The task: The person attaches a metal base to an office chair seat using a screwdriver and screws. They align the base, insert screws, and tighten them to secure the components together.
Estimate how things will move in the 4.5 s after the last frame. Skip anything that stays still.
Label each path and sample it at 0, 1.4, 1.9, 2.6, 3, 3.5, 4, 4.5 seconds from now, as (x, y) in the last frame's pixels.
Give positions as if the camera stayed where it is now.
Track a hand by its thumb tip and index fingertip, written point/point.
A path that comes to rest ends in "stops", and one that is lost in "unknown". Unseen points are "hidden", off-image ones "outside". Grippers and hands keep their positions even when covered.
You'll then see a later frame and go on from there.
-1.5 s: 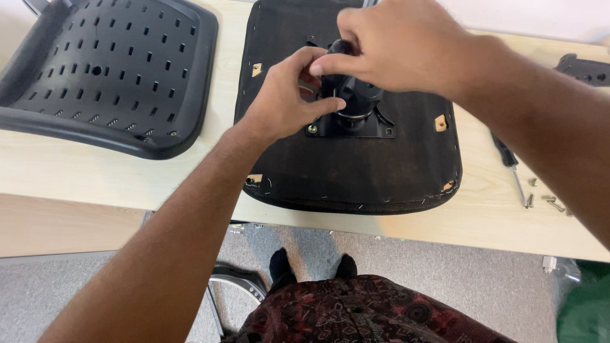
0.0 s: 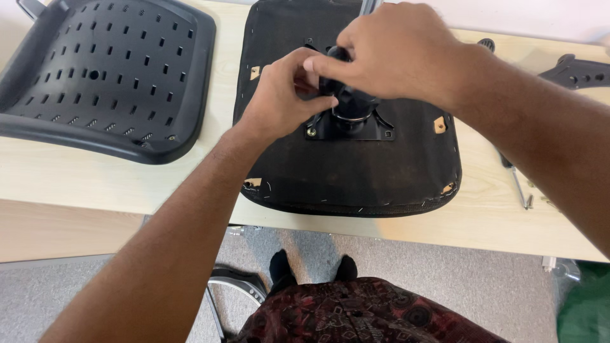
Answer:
large black-handled screwdriver: (335, 57) (332, 60) (329, 68) (325, 67) (332, 67) (330, 62) (346, 65) (409, 108)
brass-colored screw: (311, 131) (311, 133) (311, 132) (309, 133) (309, 133) (315, 132) (323, 133) hidden
left hand: (334, 100)/(327, 66) (339, 115)/(321, 82) (332, 102)/(319, 94) (339, 94)/(323, 86) (335, 101)/(324, 92) (333, 97)/(321, 96) (349, 101)/(337, 96) (382, 141)/(370, 123)
right hand: (328, 76)/(361, 58) (332, 77)/(348, 50) (335, 82)/(330, 62) (307, 74)/(332, 49) (329, 79)/(343, 46) (320, 62)/(353, 49) (338, 64)/(371, 45) (406, 112)/(418, 105)

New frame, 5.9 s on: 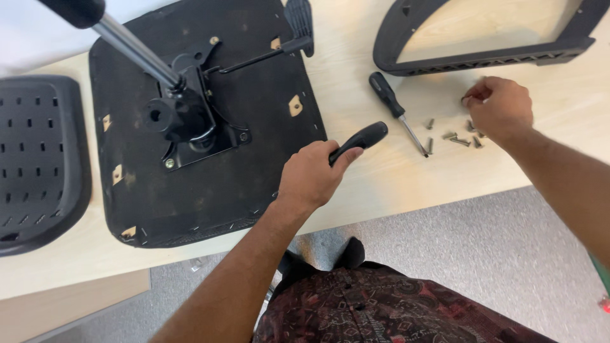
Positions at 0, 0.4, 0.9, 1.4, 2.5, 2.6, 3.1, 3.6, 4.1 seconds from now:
large black-handled screwdriver: (358, 142) (292, 134) (228, 145) (228, 147) (242, 136) (242, 135) (239, 134) (245, 92) (254, 48)
brass-colored screw: (465, 99) (387, 122) (248, 162) (256, 163) (275, 127) (274, 127) (274, 128) (236, 137) (236, 137)
left hand: (363, 150)/(338, 164) (291, 146)/(291, 159) (255, 158)/(259, 168) (253, 162)/(259, 167) (239, 155)/(229, 136) (237, 155)/(229, 136) (237, 153)/(227, 137) (242, 119)/(251, 117) (268, 85)/(263, 74)
right hand: (466, 101)/(470, 99) (345, 109)/(349, 108) (260, 165)/(261, 155) (268, 156)/(267, 158) (282, 126)/(286, 127) (281, 128)/(287, 128) (279, 127)/(286, 130) (255, 101)/(233, 71) (246, 57)/(241, 38)

